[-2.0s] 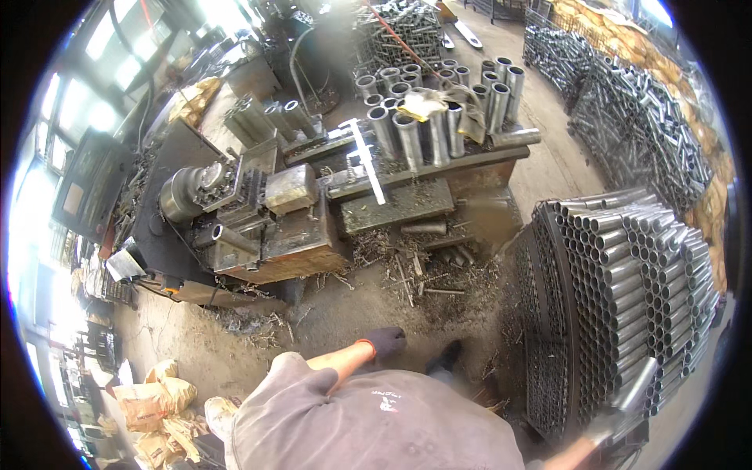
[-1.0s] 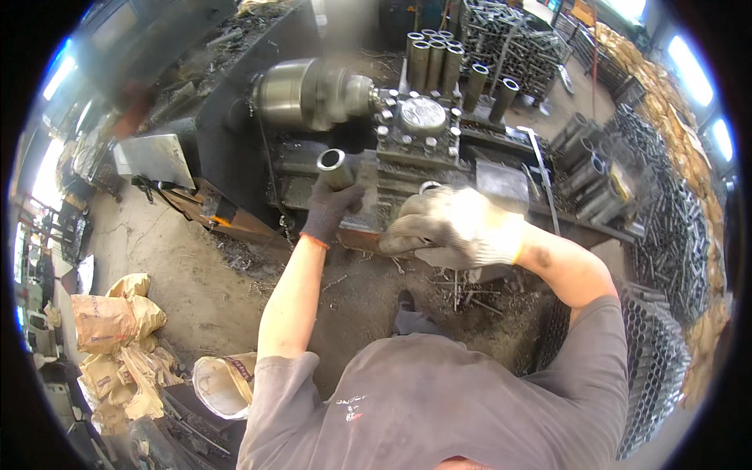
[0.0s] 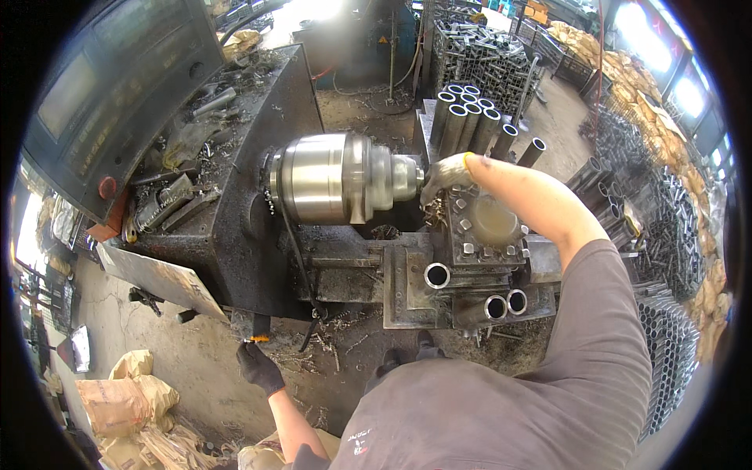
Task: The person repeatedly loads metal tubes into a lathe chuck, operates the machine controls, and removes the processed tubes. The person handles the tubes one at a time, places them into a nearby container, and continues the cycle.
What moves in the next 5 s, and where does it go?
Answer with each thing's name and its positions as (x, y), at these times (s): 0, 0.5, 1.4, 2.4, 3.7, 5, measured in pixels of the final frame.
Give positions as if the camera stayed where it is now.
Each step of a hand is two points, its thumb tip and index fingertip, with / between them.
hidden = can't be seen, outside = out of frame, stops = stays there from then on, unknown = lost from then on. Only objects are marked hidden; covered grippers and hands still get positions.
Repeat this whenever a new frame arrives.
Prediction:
steel tube: (437, 278) (437, 278) (437, 278) (448, 170) (416, 178) (416, 178)
steel tube: (419, 176) (419, 176) (449, 181) hidden hidden (419, 416)
left hand: (244, 344)/(247, 342) (298, 341)/(298, 338) (417, 173)/(414, 156) (388, 247)/(373, 226) (231, 347)/(232, 350) (383, 431)/(374, 432)
right hand: (428, 205)/(418, 193) (451, 84)/(453, 62) (476, 195)/(464, 187) (479, 180)/(477, 166) (484, 185)/(481, 178) (412, 426)/(391, 411)

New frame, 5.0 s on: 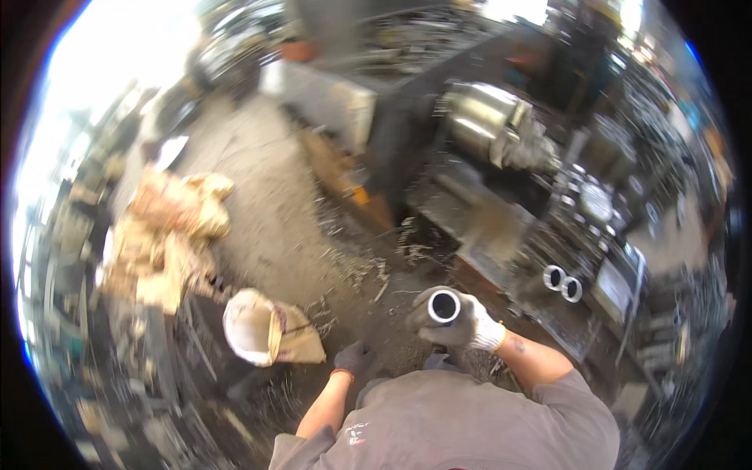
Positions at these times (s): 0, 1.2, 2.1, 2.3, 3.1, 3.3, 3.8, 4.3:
steel tube: (443, 309) outside outside stops
steel tube: hidden outside outside outside outside outside (205, 361) hidden
left hand: (374, 356)/(364, 352) outside outside outside outside outside outside outside
right hand: (420, 334)/(417, 305) outside/(214, 469) outside outside outside outside (216, 364)/(208, 357) outside

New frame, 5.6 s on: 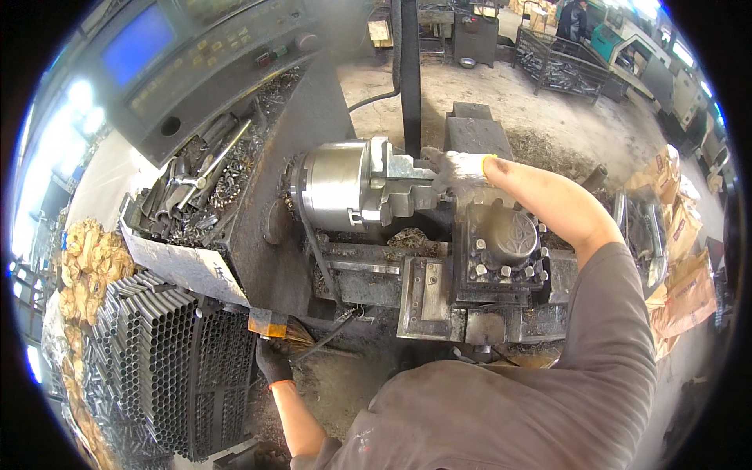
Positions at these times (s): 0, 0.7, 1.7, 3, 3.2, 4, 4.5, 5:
steel tube: (428, 172) (441, 187) hidden hidden hidden hidden hidden hidden
steel plug gauge: hidden (594, 238) (314, 441) outside hidden hidden hidden hidden
left hand: (259, 334)/(268, 336) (279, 113)/(252, 82) outside outside outside outside unknown
right hand: (438, 187)/(425, 150) (586, 238)/(593, 238) (334, 432)/(322, 424) unknown

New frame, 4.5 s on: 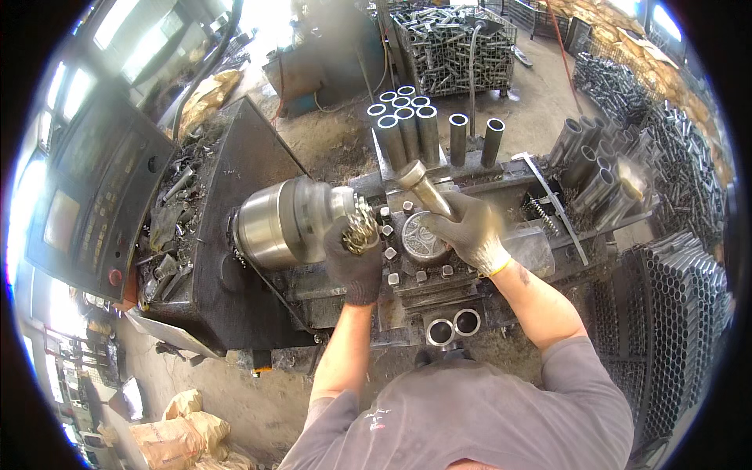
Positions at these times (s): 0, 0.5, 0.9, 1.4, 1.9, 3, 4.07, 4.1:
steel plug gauge: (424, 189) (422, 191) (420, 192) (419, 152) (396, 205) stops
clump of metal shavings: (360, 227) (331, 118) hidden hidden hidden hidden hidden hidden
left hand: (372, 220)/(345, 213) (346, 147)/(328, 124) (373, 192)/(379, 179) (369, 214)/(369, 190) (364, 206)/(360, 199) (377, 214)/(366, 198) stops
right hand: (423, 219)/(427, 208) (424, 221)/(427, 216) (427, 219)/(424, 205) (438, 167)/(435, 156) (411, 212)/(400, 200) (420, 211)/(413, 204) (415, 211)/(407, 201) (414, 211)/(405, 200)

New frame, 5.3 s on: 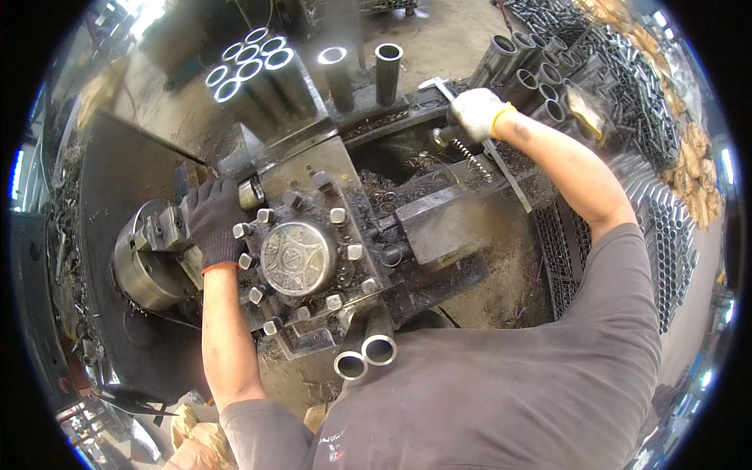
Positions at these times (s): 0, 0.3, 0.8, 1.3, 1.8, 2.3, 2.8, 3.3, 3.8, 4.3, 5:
steel tube: (248, 194) (248, 193) (247, 197) (313, 172) (296, 173) (296, 173) (296, 173) (296, 173) (296, 162) (242, 224) (260, 210)
steel tube: (353, 357) (353, 357) (353, 357) (353, 357) (353, 357) (235, 314) (267, 183) (211, 203) (224, 208) stops
left hand: (234, 197)/(230, 189) (236, 198)/(228, 185) (244, 215)/(223, 183) (244, 208)/(226, 186) (320, 345)/(292, 324) (270, 330)/(244, 286) (243, 354)/(249, 351) (215, 404)/(228, 401) (217, 399)/(225, 394) unknown
right hand: (455, 136)/(459, 127) (470, 161)/(475, 155) (336, 147)/(319, 128) (346, 162)/(343, 161) (316, 137)/(311, 118) (239, 277)/(224, 270) (310, 178)/(316, 159) (242, 205)/(221, 185) (336, 146)/(334, 137) (275, 184)/(245, 159) (291, 177)/(279, 154)

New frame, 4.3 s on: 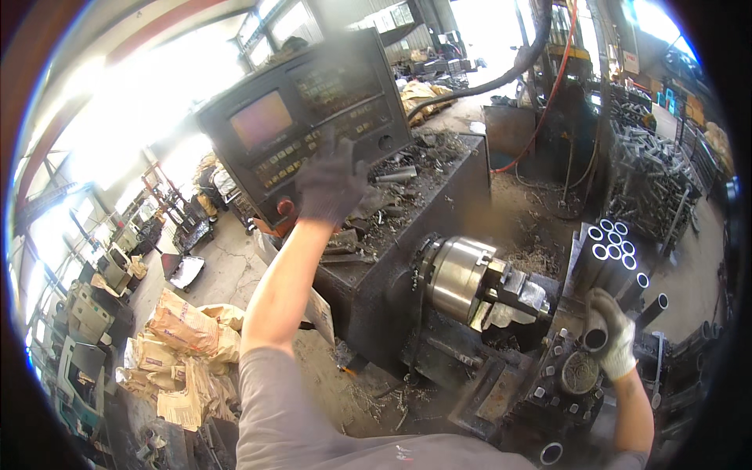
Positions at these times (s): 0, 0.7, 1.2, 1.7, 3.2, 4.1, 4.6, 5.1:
steel tube: (597, 334) (597, 334) (598, 333) (598, 333) (601, 332) (601, 331) (603, 331) (625, 331)
left hand: (359, 165)/(344, 146) (350, 110)/(337, 88) (377, 114)/(370, 98) (376, 113)/(366, 98) (379, 89)/(369, 75) (379, 87)/(371, 75) (368, 207)/(352, 186) (335, 199)/(320, 180)
right hand: (589, 327)/(596, 302) (593, 330)/(602, 315) (592, 332)/(602, 315) (592, 333)/(601, 316) (591, 336)/(604, 311) (590, 336)/(602, 313) (595, 329)/(605, 306) (609, 321)/(617, 298)

